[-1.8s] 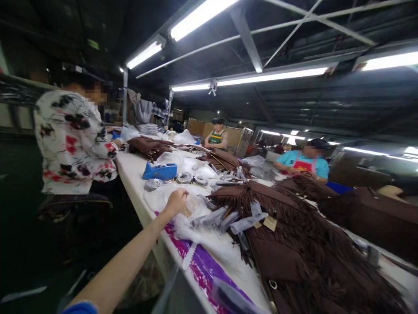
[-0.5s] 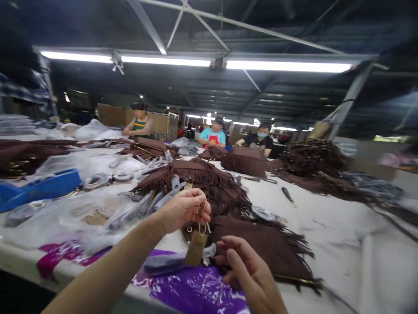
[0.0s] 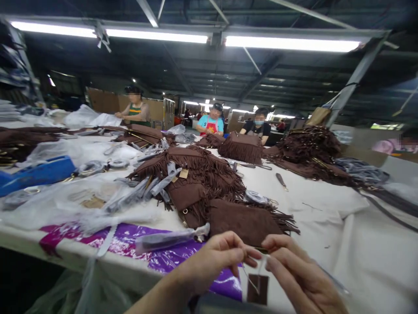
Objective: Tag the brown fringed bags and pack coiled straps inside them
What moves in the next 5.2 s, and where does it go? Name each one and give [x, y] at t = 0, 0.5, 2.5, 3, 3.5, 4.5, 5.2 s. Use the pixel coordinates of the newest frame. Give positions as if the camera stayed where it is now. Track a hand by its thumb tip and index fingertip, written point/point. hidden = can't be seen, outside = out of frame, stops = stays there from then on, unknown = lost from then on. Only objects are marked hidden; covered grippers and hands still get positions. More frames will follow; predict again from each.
brown paper hang tag with string: [257, 289] hidden hidden hidden hidden [226, 273] [226, 274]
brown fringed zipper bag: [245, 222] [245, 222] [245, 222] [245, 222] [258, 223] [245, 222] [245, 225]
left hand: [252, 255]/[244, 256] [252, 290]/outside [202, 231]/[208, 227] unknown
right hand: [266, 259]/[268, 280] [275, 275]/[275, 301] [217, 231]/[219, 238] [214, 207]/[211, 205] unknown

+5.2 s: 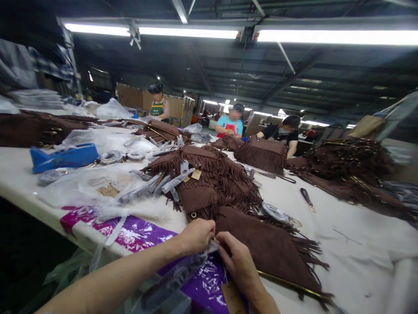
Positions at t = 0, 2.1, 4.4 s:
brown paper hang tag with string: [233, 298] hidden [180, 255]
brown fringed zipper bag: [265, 250] [255, 239] [255, 239]
left hand: [211, 233]/[212, 239] [207, 220]/[206, 220] [137, 206]/[140, 209]

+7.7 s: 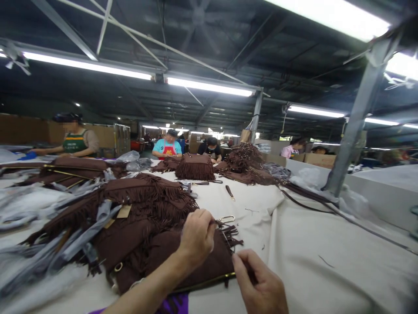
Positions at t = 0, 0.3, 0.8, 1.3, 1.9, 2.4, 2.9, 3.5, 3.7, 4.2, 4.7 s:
brown fringed zipper bag: [189, 260] [189, 260] [189, 260] [189, 260] [189, 260] [193, 259] [201, 261] [199, 253] [200, 255] [203, 256] [204, 253]
coiled strap in plastic wrap: [213, 231] [210, 255] outside outside outside outside outside outside outside outside outside
left hand: [212, 224]/[213, 229] [205, 250]/[207, 258] [219, 272]/[219, 282] [234, 278]/[230, 279] [255, 280]/[251, 292] [216, 298]/[215, 275] [182, 248]/[183, 249] [180, 242]/[176, 243] [180, 243]/[177, 242] [165, 269]/[175, 262] [169, 261]/[173, 256]

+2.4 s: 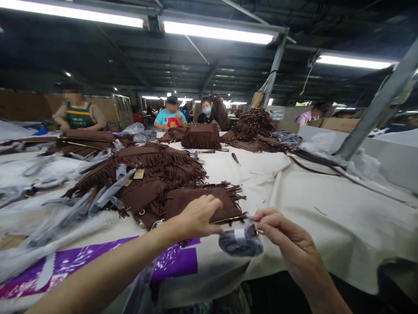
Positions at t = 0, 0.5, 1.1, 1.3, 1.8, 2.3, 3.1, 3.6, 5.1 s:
brown fringed zipper bag: [201, 207] [208, 209] [206, 204] [206, 206] [209, 205] [209, 204] [209, 206] stops
coiled strap in plastic wrap: [240, 242] [243, 274] [213, 249] [210, 246] [209, 248] [209, 248] [208, 250] [204, 243] [198, 265]
left hand: [222, 228]/[221, 214] [192, 199]/[192, 200] [190, 196]/[187, 196] [190, 196]/[187, 196] [179, 212]/[187, 208] [182, 207]/[184, 205] [179, 210]/[186, 212] [181, 200]/[183, 203] [189, 216]/[187, 218]
right hand: [263, 224]/[262, 234] [225, 222]/[229, 232] [187, 210]/[191, 215] [184, 206]/[190, 211] [184, 206]/[190, 212] [184, 211]/[189, 216] [186, 211]/[188, 216] [194, 205]/[195, 206] [191, 202]/[185, 206]

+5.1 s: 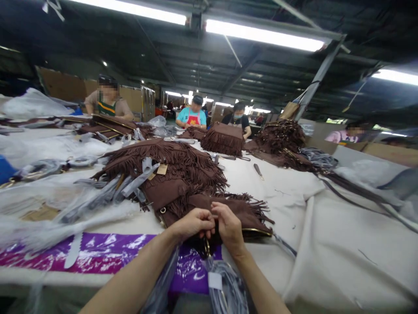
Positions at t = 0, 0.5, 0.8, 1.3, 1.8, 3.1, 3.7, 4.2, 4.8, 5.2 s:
coiled strap in plastic wrap: [225, 290] [223, 294] [224, 276] [222, 267] [223, 268] [223, 271] [221, 270] [222, 274] [223, 276] [221, 278]
left hand: [217, 228]/[213, 229] [217, 226]/[214, 226] [215, 219]/[212, 219] [217, 224]/[217, 217] [216, 226]/[216, 220] [214, 229]/[216, 223] [216, 229]/[215, 224] [216, 230]/[215, 225] [215, 229]/[216, 229] [214, 225]/[217, 225]
right hand: [219, 213]/[212, 215] [214, 256]/[213, 265] [231, 225]/[230, 232] [223, 224]/[224, 225] [223, 223]/[221, 226] [218, 225]/[218, 236] [218, 225]/[220, 238] [219, 226]/[222, 240] [220, 226]/[222, 240] [225, 231]/[220, 231]

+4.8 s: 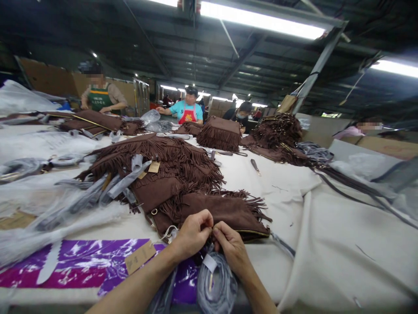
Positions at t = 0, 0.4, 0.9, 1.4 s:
left hand: [209, 231]/[209, 231] [208, 227]/[211, 227] [187, 222]/[194, 226] [190, 228]/[194, 233]
right hand: [214, 228]/[216, 242] [220, 234]/[214, 233] [217, 310]/[213, 291] [219, 237]/[211, 237]

